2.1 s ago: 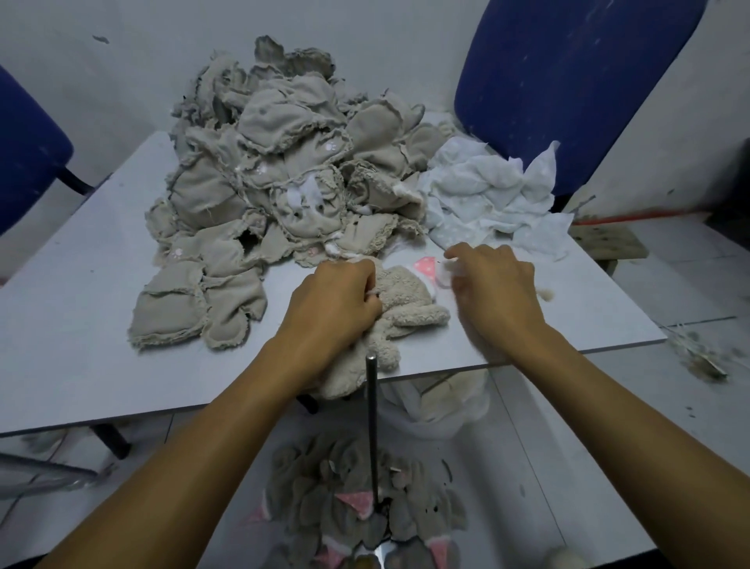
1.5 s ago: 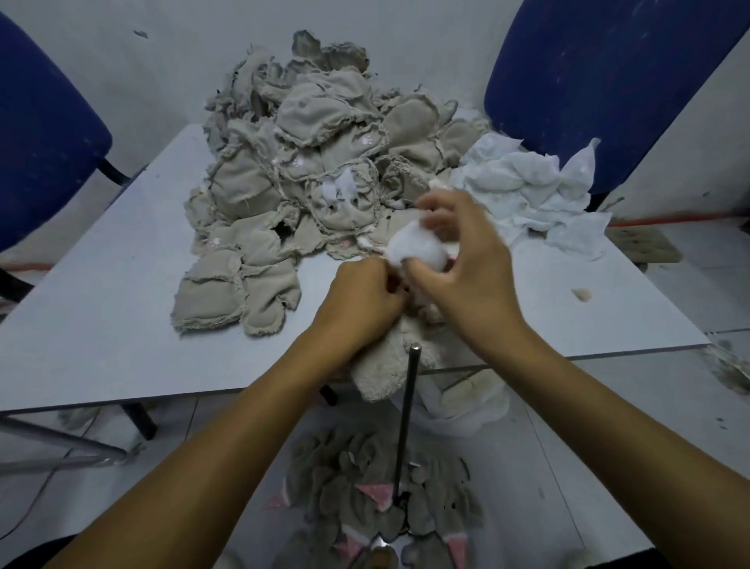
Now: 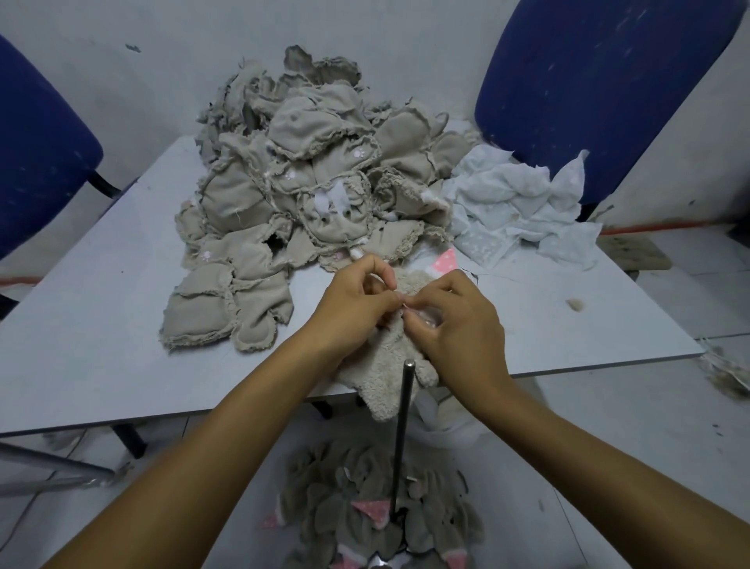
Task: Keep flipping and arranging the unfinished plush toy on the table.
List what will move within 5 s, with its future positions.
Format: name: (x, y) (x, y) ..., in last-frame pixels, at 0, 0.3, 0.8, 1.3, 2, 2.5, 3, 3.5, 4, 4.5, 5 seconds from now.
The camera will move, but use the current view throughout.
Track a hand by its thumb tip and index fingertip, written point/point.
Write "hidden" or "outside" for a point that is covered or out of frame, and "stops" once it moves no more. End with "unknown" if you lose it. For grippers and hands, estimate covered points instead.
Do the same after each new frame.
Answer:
gray plush elephant with pink hat: (391, 343) (378, 341) (374, 338) (393, 334) (395, 329) (393, 321) (387, 326) (410, 308) (393, 273) (407, 281) (388, 248)
small white filling pouch: (427, 317) (405, 320) (389, 320) hidden hidden hidden hidden hidden hidden hidden hidden
left hand: (398, 297)/(391, 291) (384, 291)/(374, 279) (378, 289)/(376, 282) (413, 300)/(407, 266) (387, 309)/(405, 274) (385, 289)/(401, 251) (402, 314)/(417, 241) (377, 307)/(382, 273) (376, 225)/(376, 202) (392, 232)/(387, 220) (376, 228)/(357, 197)
right hand: (406, 311)/(408, 304) (393, 320)/(389, 301) (393, 327)/(382, 278) (435, 305)/(411, 288) (413, 313)/(394, 270) (421, 297)/(394, 265) (424, 300)/(401, 211) (417, 258)/(434, 244) (427, 242)/(436, 229) (433, 256)/(433, 253) (428, 238)/(434, 238)

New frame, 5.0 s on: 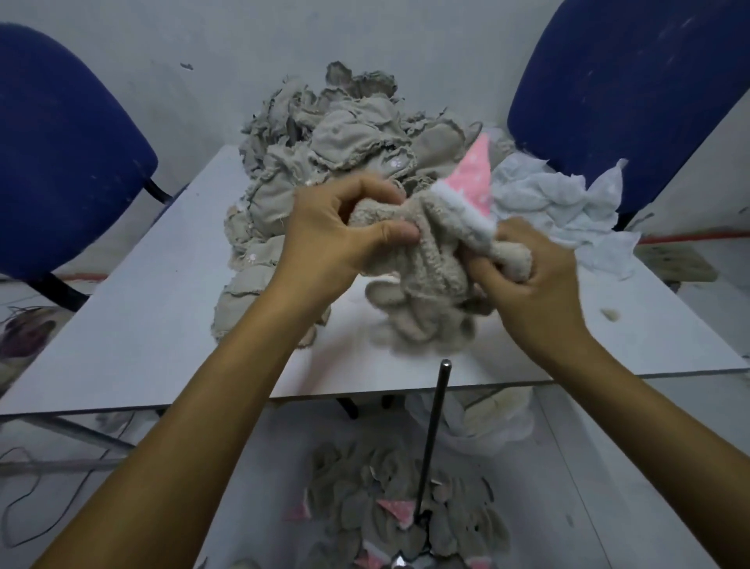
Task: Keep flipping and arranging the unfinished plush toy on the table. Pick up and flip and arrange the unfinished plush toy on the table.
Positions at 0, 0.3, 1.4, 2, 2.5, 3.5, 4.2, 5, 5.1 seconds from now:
gray plush elephant with pink hat: (434, 256) (441, 270) (392, 485) stops
gray plush elephant with pink hat: (251, 300) (251, 300) (389, 291) (435, 263) (421, 339) (427, 351) (454, 352) (439, 322) (438, 335)
left hand: (417, 236)/(400, 208) (411, 235)/(398, 215) (392, 265)/(397, 224) (407, 284)/(422, 268) (407, 315)/(433, 300) (446, 327)/(420, 334) (431, 347)/(416, 361) (406, 323)/(403, 325) (408, 337)/(405, 345)
right hand: (465, 246)/(472, 246) (487, 242)/(486, 249) (409, 358)/(395, 276) (464, 279)/(473, 268) (442, 316)/(439, 296) (433, 350)/(449, 338) (448, 370)/(464, 359) (447, 324)/(466, 326) (449, 340)/(466, 342)

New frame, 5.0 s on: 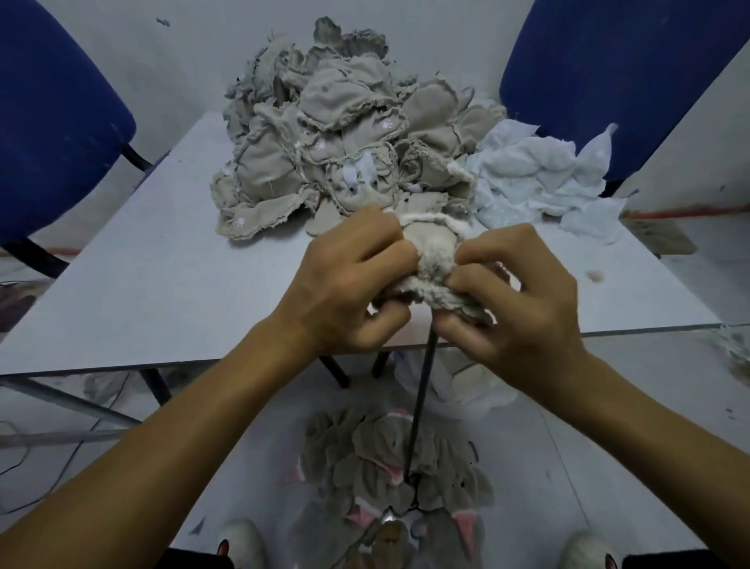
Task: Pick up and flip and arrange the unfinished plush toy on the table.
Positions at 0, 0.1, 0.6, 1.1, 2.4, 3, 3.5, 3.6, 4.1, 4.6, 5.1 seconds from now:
gray plush elephant with pink hat: (434, 265) (433, 278) (436, 330) (447, 268) (417, 278) (412, 284) (438, 290) (425, 287) (413, 284) (433, 274) (418, 282)
left hand: (399, 274)/(397, 272) (401, 288)/(399, 292) (410, 347)/(400, 347) (418, 288)/(410, 279) (415, 257)/(401, 262) (413, 264)/(399, 264) (436, 288)/(434, 275) (420, 270)/(418, 269) (424, 254)/(430, 258) (441, 270)/(424, 280) (419, 256)/(413, 263)
right hand: (439, 274)/(458, 277) (441, 291)/(457, 293) (443, 348)/(449, 343) (461, 289)/(476, 285) (419, 262)/(415, 274) (420, 269)/(424, 283) (440, 262)/(454, 282) (432, 257)/(430, 282) (438, 275)/(423, 271) (441, 277)/(449, 285) (424, 297)/(422, 283)

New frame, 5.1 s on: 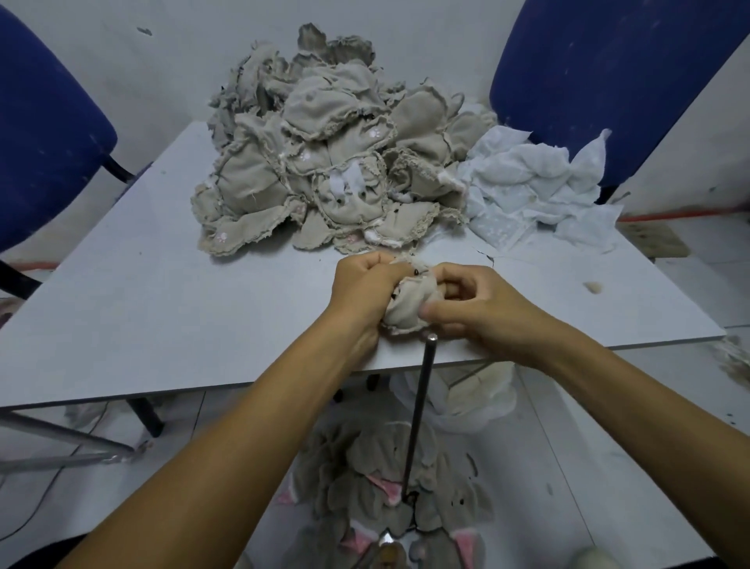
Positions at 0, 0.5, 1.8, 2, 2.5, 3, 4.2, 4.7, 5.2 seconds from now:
gray plush elephant with pink hat: (409, 299) (408, 295) (401, 294) (404, 288) (405, 284) (403, 285) (402, 308) (398, 307) (396, 297)
left hand: (410, 271)/(403, 280) (420, 270)/(405, 286) (405, 293)/(391, 285) (411, 286)/(396, 285) (398, 294)/(394, 285) (397, 304)/(389, 293) (401, 296)/(403, 298) (407, 299)/(392, 298) (399, 291)/(393, 294)
right hand: (416, 316)/(413, 300) (416, 284)/(436, 300) (400, 313)/(415, 313) (398, 307)/(415, 307) (410, 293)/(413, 300) (401, 286)/(420, 303) (415, 303)/(422, 313) (404, 303)/(429, 310) (392, 308)/(416, 311)

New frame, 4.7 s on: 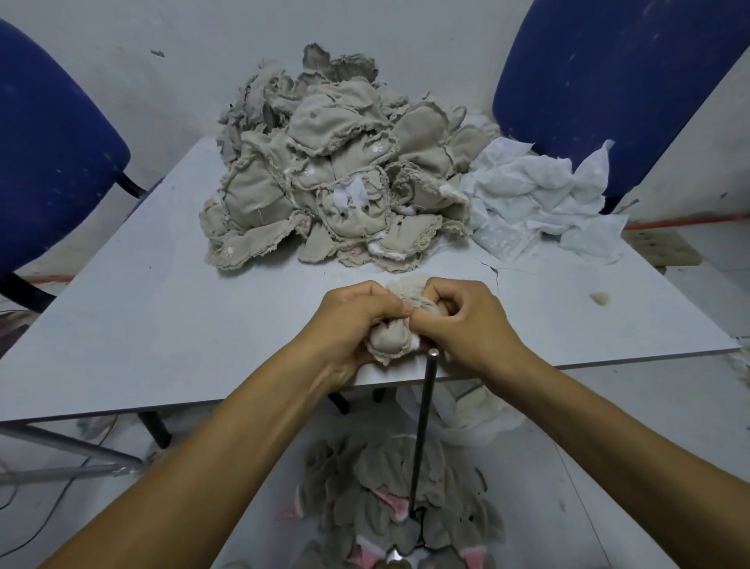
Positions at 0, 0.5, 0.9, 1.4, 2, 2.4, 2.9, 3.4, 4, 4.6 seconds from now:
gray plush elephant with pink hat: (401, 320) (399, 310) (405, 303) (398, 309) (404, 295) (407, 295) (403, 291) (410, 286) (408, 294) (408, 287)
left hand: (410, 312)/(394, 312) (402, 304)/(396, 307) (408, 309)/(394, 307) (399, 307)/(395, 311) (404, 315)/(395, 310) (409, 293)/(401, 299) (399, 292)/(397, 298) (411, 289)/(400, 301) (399, 290)/(398, 300) (402, 304)/(393, 300)
right hand: (407, 316)/(432, 324) (396, 322)/(419, 325) (408, 318)/(425, 318) (399, 313)/(419, 323) (405, 317)/(415, 319) (410, 316)/(412, 313) (409, 300)/(416, 312) (413, 297)/(424, 311) (398, 322)/(415, 305) (407, 313)/(414, 313)

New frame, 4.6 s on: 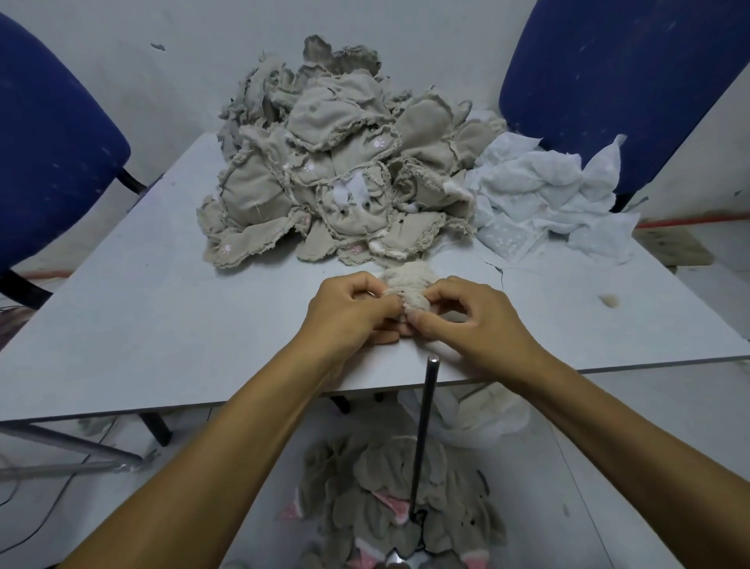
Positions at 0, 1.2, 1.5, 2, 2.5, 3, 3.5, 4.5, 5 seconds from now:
gray plush elephant with pink hat: (409, 287) (414, 284) (408, 275) (394, 285) (393, 286) (398, 290) (417, 311) (442, 299) (424, 328)
left hand: (403, 305)/(393, 301) (429, 289)/(414, 256) (409, 299)/(413, 286) (382, 298)/(382, 312) (372, 294)/(373, 316) (371, 273)/(358, 248) (401, 255)/(396, 246) (427, 281)/(427, 257) (425, 297)/(425, 292)
right hand: (408, 315)/(415, 315) (438, 270)/(448, 291) (452, 252)/(459, 247) (431, 274)/(413, 264) (428, 284)/(426, 285) (489, 256)/(494, 236) (431, 271)/(449, 226) (443, 275)/(440, 264) (429, 308)/(437, 294)

